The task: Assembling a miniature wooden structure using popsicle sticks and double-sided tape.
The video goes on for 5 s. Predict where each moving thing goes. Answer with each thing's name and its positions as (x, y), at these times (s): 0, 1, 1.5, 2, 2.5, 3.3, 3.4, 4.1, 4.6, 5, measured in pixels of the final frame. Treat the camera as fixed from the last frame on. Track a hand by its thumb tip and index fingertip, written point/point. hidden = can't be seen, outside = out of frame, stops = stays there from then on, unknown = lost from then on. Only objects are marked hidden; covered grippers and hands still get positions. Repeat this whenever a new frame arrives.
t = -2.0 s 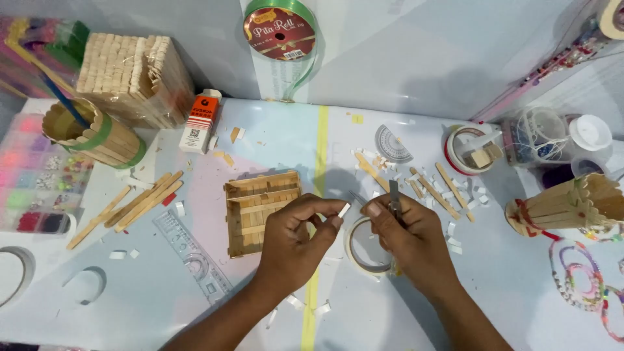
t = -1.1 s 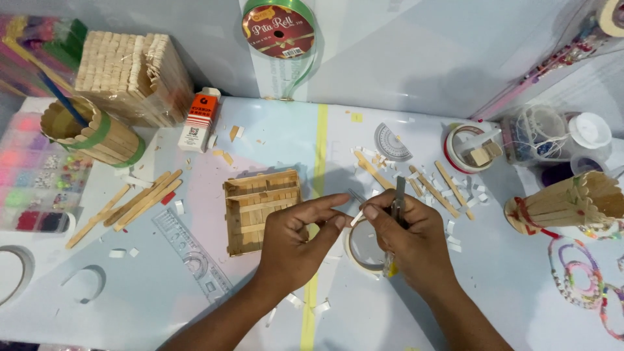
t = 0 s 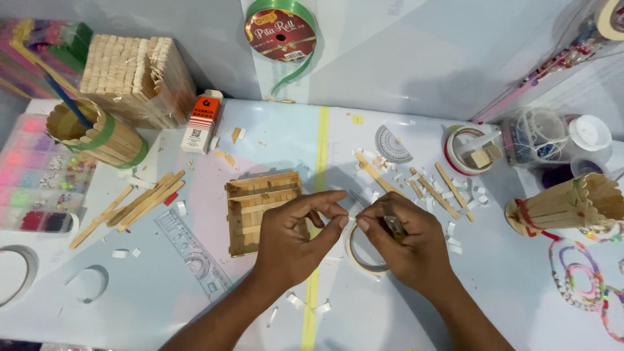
miniature popsicle-stick shelf structure: (261, 213) (261, 213) (261, 213) (259, 215) (265, 217) (271, 212) (271, 212) (271, 214) (275, 215) (277, 216)
craft knife with yellow handle: (393, 225) (338, 233) (343, 228) (336, 229) (341, 228) (345, 227) (345, 227) (357, 225) (369, 221) (370, 218)
left hand: (343, 218)/(343, 193) (263, 179)/(261, 158) (256, 176)/(261, 145) (238, 202)/(251, 155) (260, 200)/(269, 158) (268, 192)/(286, 150) (267, 194)/(285, 150) stops
right hand: (361, 221)/(360, 225) (337, 229)/(332, 229) (344, 226)/(333, 223) (342, 228)/(340, 229) (343, 229)/(339, 226) (340, 229)/(341, 227) (341, 230)/(342, 229) (343, 230)/(344, 231) (349, 225)/(348, 223) (353, 223)/(352, 221)

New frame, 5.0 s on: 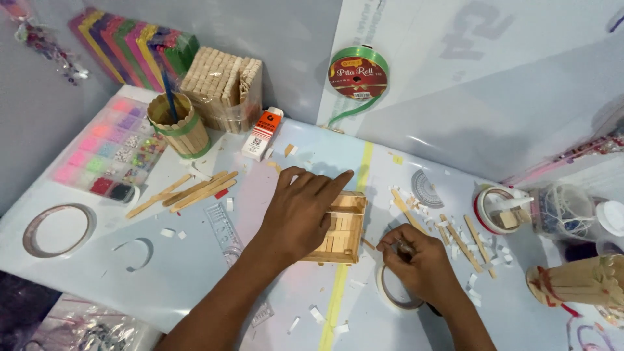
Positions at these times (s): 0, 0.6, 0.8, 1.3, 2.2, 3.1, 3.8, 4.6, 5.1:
craft knife with yellow handle: (403, 251) (402, 251) (404, 249) (406, 247) (420, 242) (438, 256) (432, 262) (413, 258) (438, 275)
short stick piece with white tape: hidden hidden hidden hidden hidden (393, 245) (385, 232) (382, 233) (395, 245)
left hand: (320, 211)/(348, 173) (323, 212)/(351, 174) (323, 210)/(352, 175) (321, 212)/(350, 175) (331, 200)/(347, 177) (393, 250)/(386, 263) (381, 232)/(386, 229) (379, 240)/(387, 231) (394, 249)/(397, 244)
right hand: (385, 252)/(385, 250) (383, 253)/(386, 252) (384, 249)/(383, 248) (386, 243)/(379, 238) (394, 236)/(390, 229) (401, 242)/(394, 251) (395, 248)/(393, 243) (401, 261)/(407, 252) (400, 254)/(403, 246)

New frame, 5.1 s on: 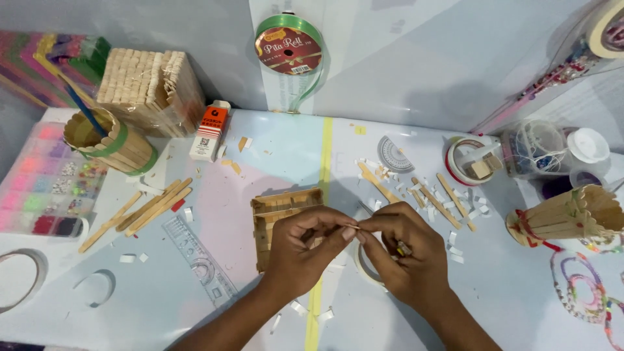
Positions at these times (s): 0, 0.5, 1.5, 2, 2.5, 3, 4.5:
craft knife with yellow handle: (401, 249) (404, 250) (394, 240) (371, 228) (366, 226) (365, 223) (386, 199)
short stick piece with white tape: (353, 226) (358, 231) (358, 226) (352, 215) (351, 214) (351, 213) (319, 193)
left hand: (353, 231)/(354, 225) (353, 230)/(355, 232) (354, 235)/(357, 241) (345, 224)/(352, 228) (345, 222)/(352, 228) (346, 226)/(352, 228) (314, 202)/(319, 204)
right hand: (361, 234)/(361, 226) (363, 238)/(367, 241) (368, 229)/(372, 217) (371, 233)/(366, 219) (367, 228)/(363, 214) (367, 225)/(365, 212) (385, 200)/(370, 188)

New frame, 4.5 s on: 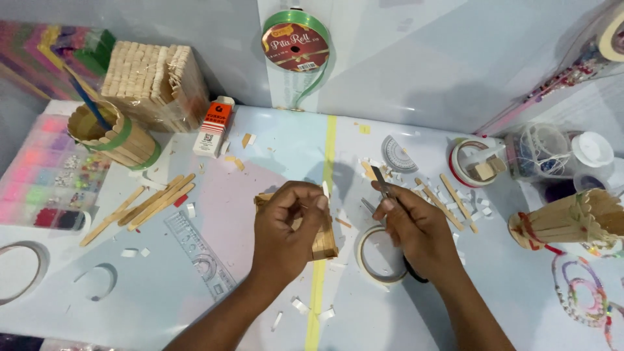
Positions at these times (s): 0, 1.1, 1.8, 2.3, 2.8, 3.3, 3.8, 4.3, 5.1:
miniature popsicle-stick shelf structure: (298, 228) (298, 228) (314, 222) (320, 213) stops
left hand: (321, 201)/(325, 203) (271, 216)/(277, 164) (301, 204)/(315, 158) (291, 202)/(290, 141) (285, 195)/(283, 141) (300, 193)/(303, 186) (303, 191)/(311, 183) (303, 192)/(311, 180) (303, 190)/(310, 177)
right hand: (390, 200)/(375, 188) (354, 186)/(354, 184) (337, 196)/(334, 182) (343, 188)/(343, 165) (339, 197)/(345, 167) (339, 199)/(343, 168) stops

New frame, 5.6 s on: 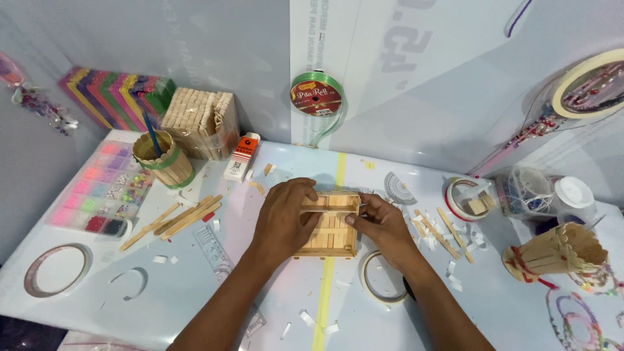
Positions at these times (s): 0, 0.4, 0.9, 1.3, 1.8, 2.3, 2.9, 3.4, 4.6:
miniature popsicle-stick shelf structure: (328, 225) (327, 226) (325, 226) (325, 227) (331, 213) (332, 215) (322, 224) stops
left hand: (314, 212)/(312, 199) (317, 214)/(319, 183) (320, 215)/(328, 176) (321, 216)/(326, 172) (302, 214)/(293, 158) (307, 212)/(298, 160) (312, 213)/(317, 182) (310, 212)/(316, 188) (314, 215)/(319, 188)
right hand: (345, 219)/(349, 196) (345, 219)/(349, 197) (343, 224)/(348, 198) (343, 222)/(349, 195) (353, 210)/(360, 187) (353, 211)/(360, 188) (378, 196)/(372, 187) (372, 205)/(372, 200) (322, 222)/(324, 202)

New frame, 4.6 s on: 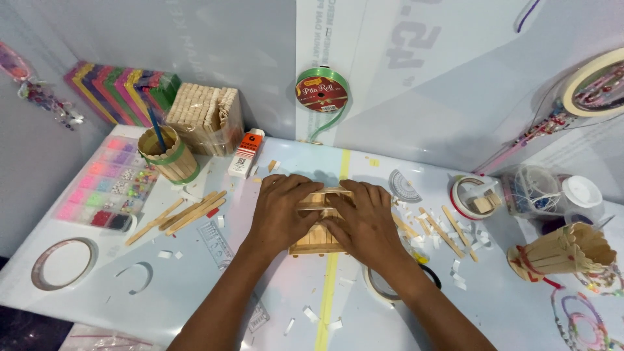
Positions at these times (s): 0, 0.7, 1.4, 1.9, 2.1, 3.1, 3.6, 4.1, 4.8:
left hand: (318, 212)/(322, 185) (318, 213)/(318, 188) (323, 210)/(322, 201) (323, 212)/(321, 200) (322, 212)/(320, 200) (322, 212)/(321, 200) (318, 213)/(313, 208) (310, 216)/(308, 157) (305, 210)/(306, 160)
right hand: (325, 219)/(328, 199) (327, 217)/(329, 199) (341, 209)/(336, 199) (339, 210)/(332, 202) (338, 210)/(331, 203) (339, 210)/(332, 203) (340, 211)/(337, 203) (348, 207)/(355, 185) (347, 208)/(354, 176)

